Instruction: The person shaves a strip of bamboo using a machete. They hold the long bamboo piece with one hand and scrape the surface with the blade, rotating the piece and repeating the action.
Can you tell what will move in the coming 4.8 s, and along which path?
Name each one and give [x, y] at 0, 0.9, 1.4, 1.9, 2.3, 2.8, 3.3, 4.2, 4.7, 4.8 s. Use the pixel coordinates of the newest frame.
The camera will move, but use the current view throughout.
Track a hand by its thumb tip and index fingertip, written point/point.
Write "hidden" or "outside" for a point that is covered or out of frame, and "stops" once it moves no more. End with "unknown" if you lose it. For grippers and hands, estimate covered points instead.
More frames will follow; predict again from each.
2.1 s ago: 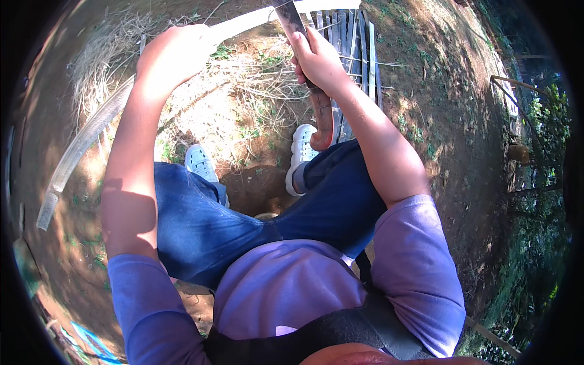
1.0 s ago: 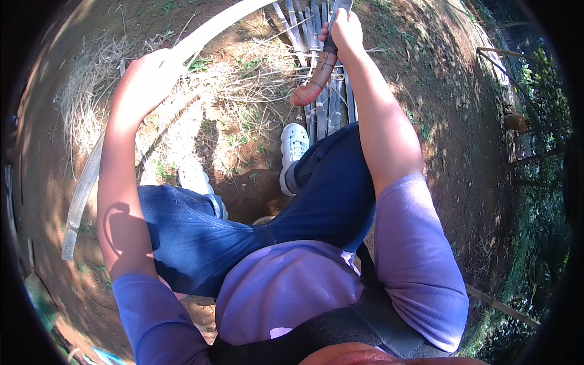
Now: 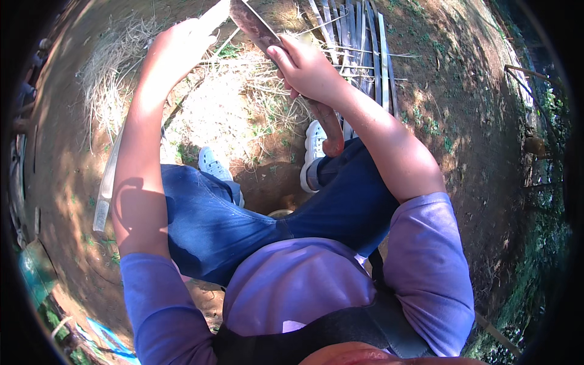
long pale bamboo strip: [203, 26] [155, 29] [101, 55] [83, 92] [84, 86] [87, 84] [88, 86] [98, 85] [88, 84] [86, 86]
machete with curved wooden handle: [287, 66] [312, 113] [274, 118] [200, 130] [197, 144] [209, 143] [263, 119] [242, 120] [206, 136] [198, 141]
left hand: [212, 36]/[202, 31] [150, 19]/[150, 11] unknown
right hand: [277, 46]/[284, 53] [303, 108]/[306, 105] [273, 117]/[271, 117] [205, 144]/[198, 135] [201, 159]/[195, 133] [219, 150]/[217, 163] [256, 115]/[253, 117] [236, 116]/[232, 123] [200, 136]/[201, 148] [193, 141]/[193, 155]

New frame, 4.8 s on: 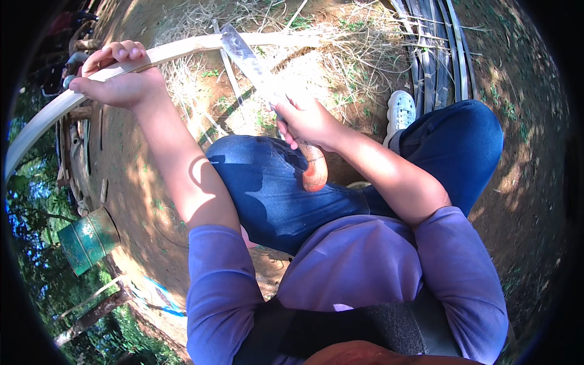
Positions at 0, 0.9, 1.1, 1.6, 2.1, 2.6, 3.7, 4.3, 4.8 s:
machete with curved wooden handle: [278, 101] [301, 91] [291, 93] [308, 89] [292, 92] [317, 86] [314, 76] [314, 89] [321, 84]
left hand: [67, 103]/[105, 56] [63, 99]/[103, 45] [63, 92]/[106, 38] [67, 101]/[105, 47] [63, 92]/[106, 38] [65, 100]/[105, 43] [68, 98]/[106, 44] [63, 102]/[103, 42] [63, 109]/[107, 43]
right hand: [273, 102]/[274, 115] [294, 87]/[293, 94] [284, 92]/[283, 99] [299, 83]/[296, 90] [286, 92]/[285, 99] [307, 78]/[304, 84] [304, 69]/[298, 78] [309, 87]/[305, 90] [314, 80]/[312, 84]

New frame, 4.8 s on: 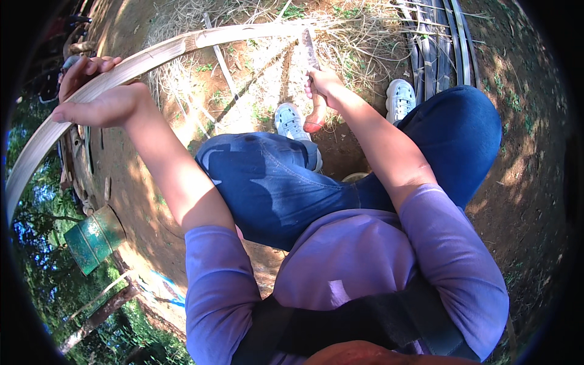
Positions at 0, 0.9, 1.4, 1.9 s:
long pale bamboo strip: [135, 65] [129, 66] [125, 66] [123, 66]
machete with curved wooden handle: [315, 75] [309, 82] [299, 90] [278, 93]
left hand: [52, 136]/[86, 63] [55, 125]/[89, 58] [56, 120]/[90, 59] [59, 114]/[90, 57]
right hand: [308, 71]/[306, 75] [303, 77]/[301, 83] [289, 87]/[291, 93] [271, 97]/[274, 104]

